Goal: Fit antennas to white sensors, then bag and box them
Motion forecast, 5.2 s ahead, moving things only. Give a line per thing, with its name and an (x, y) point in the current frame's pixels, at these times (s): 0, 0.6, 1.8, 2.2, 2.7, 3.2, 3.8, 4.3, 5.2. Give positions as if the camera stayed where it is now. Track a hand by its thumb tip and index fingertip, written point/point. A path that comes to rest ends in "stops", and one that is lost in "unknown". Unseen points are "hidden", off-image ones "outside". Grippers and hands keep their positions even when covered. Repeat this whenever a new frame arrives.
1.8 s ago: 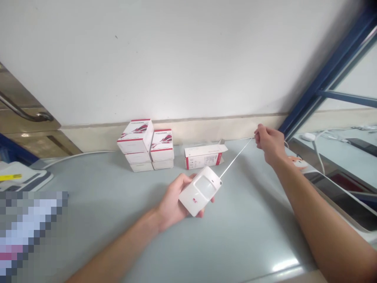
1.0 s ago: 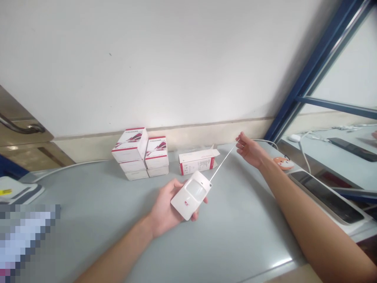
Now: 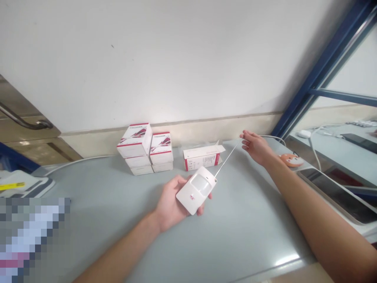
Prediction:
white motion sensor with antenna: (196, 190) (196, 191) (187, 179) (177, 172) (175, 171) (183, 175) (183, 175) (187, 178) (183, 173)
clear plastic bag: hidden hidden hidden hidden (202, 137) (201, 148) (198, 145) (198, 143) (190, 139)
left hand: (189, 181)/(207, 185) (189, 181)/(208, 185) (179, 172)/(196, 171) (168, 170)/(179, 159) (165, 169)/(179, 161) (174, 172)/(183, 167) (174, 171)/(185, 154) (176, 172)/(192, 157) (173, 171)/(180, 151)
right hand: (242, 133)/(244, 134) (241, 131)/(246, 137) (205, 160)/(206, 166) (202, 146)/(200, 144) (212, 135)/(210, 137) (217, 146)/(213, 147) (217, 146)/(212, 146) (216, 149)/(206, 145) (203, 157)/(201, 159)

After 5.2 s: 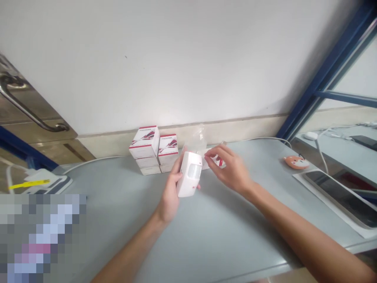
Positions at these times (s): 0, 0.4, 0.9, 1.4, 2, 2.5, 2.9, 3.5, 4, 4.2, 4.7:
white motion sensor with antenna: (190, 174) (192, 176) (194, 179) (191, 174) (197, 167) (205, 175) (203, 171) (202, 173) (183, 162) stops
clear plastic bag: (196, 141) (197, 147) (206, 145) (199, 143) (197, 146) (207, 164) (203, 168) (202, 173) (183, 162) stops
left hand: (181, 172)/(187, 153) (188, 171)/(190, 155) (192, 173)/(189, 155) (183, 165)/(189, 159) (187, 164)/(188, 164) (204, 181)/(200, 174) (202, 178)/(197, 165) (205, 188)/(200, 170) (182, 159)/(187, 155) (178, 157)/(185, 153) (183, 160)/(186, 156)
right hand: (208, 159)/(206, 161) (207, 160)/(207, 163) (203, 169)/(198, 169) (201, 159)/(200, 160) (200, 168)/(200, 162) (212, 185)/(208, 175) (208, 183)/(207, 178) (209, 185)/(206, 184) (201, 175)/(202, 180) (203, 165)/(208, 171) (197, 167)/(203, 168)

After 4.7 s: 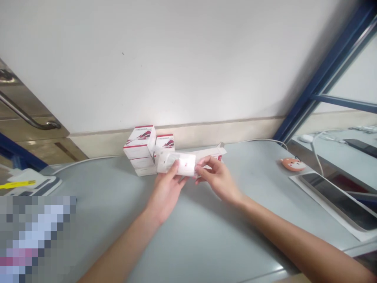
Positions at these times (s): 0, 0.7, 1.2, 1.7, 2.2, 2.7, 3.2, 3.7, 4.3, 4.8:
white motion sensor with antenna: (179, 164) (191, 164) (193, 170) (197, 178) (196, 160) (188, 166) (242, 128) (212, 147) (203, 149) (201, 153)
clear plastic bag: (178, 164) (188, 166) (192, 171) (195, 180) (193, 161) (188, 167) (242, 128) (213, 143) (203, 145) (201, 147)
white and red detector box: (206, 157) (206, 157) (206, 157) (206, 157) (206, 157) (206, 157) (208, 160) (199, 180) (196, 179) (194, 180)
left hand: (180, 160)/(183, 156) (186, 172)/(183, 161) (184, 163)/(183, 165) (188, 171)/(193, 160) (196, 179)/(204, 177) (178, 153)/(186, 162) (217, 160)/(210, 150) (196, 180)/(188, 162) (192, 176)/(188, 163) (190, 176)/(185, 163)
right hand: (194, 167)/(200, 168) (207, 158)/(208, 160) (207, 154)/(212, 161) (209, 155)/(213, 162) (209, 156)/(215, 163) (197, 181)/(199, 156) (237, 134)/(246, 119) (209, 162)/(210, 141) (209, 160)/(203, 147) (208, 159)/(214, 136)

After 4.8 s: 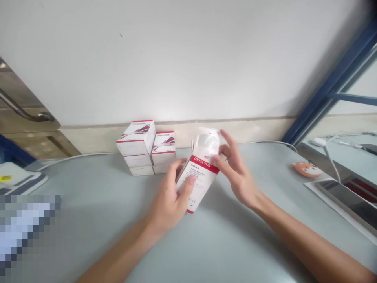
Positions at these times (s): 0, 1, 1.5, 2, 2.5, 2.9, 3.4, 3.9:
white and red detector box: (197, 182) (201, 181) (203, 176) (207, 183) (205, 184) (205, 187) (207, 187) (182, 162)
left hand: (192, 177)/(187, 161) (198, 192)/(195, 161) (198, 187)/(193, 168) (200, 184)/(194, 162) (202, 185)/(191, 155) (201, 186)/(196, 161) (204, 186)/(195, 156) (170, 155)/(159, 147)
right hand: (215, 157)/(221, 131) (217, 163)/(214, 152) (217, 156)/(210, 146) (216, 163)/(221, 155) (217, 159)/(215, 165) (211, 175)/(216, 174) (213, 169)/(218, 175) (197, 184)/(199, 148)

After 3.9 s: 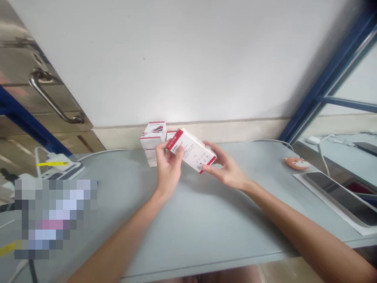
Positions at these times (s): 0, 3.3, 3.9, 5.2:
white and red detector box: (191, 151) (262, 129) (259, 129) (259, 129)
white and red detector box: (153, 134) (243, 126) (195, 150) (195, 167)
stack of white and red boxes: (160, 153) (247, 147) stops
right hand: (202, 168)/(203, 144) (277, 126)/(264, 126) (214, 145)/(214, 137) (215, 153)/(202, 152)

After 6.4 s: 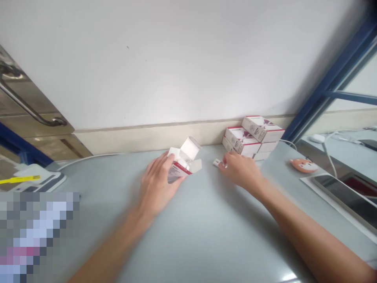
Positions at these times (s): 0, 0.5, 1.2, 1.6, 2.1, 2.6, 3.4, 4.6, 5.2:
white and red detector box: (180, 165) (186, 167) (182, 167) (185, 167) (188, 173) (170, 161) (160, 165) stops
small packet of screws: hidden hidden (225, 161) (227, 162) (230, 164) (235, 166) hidden hidden hidden
white motion sensor with antenna: hidden hidden hidden hidden hidden (214, 151) (198, 173) (187, 181) (196, 181)
clear plastic bag: hidden hidden hidden hidden (199, 163) (214, 152) (200, 169) (216, 147) (204, 153)
left hand: (180, 172)/(176, 155) (184, 175)/(184, 160) (182, 174)/(179, 155) (184, 174)/(182, 158) (190, 179)/(189, 161) (171, 171)/(169, 147) (195, 177)/(200, 172) (193, 177)/(193, 175) (186, 175)/(203, 174)
right hand: (223, 161)/(227, 165) (200, 185)/(188, 176) (226, 157)/(225, 158) (210, 159)/(207, 160) (208, 167)/(200, 170) (231, 137)/(229, 142) (211, 150)/(208, 153) (223, 143)/(228, 143) (203, 157)/(197, 163)

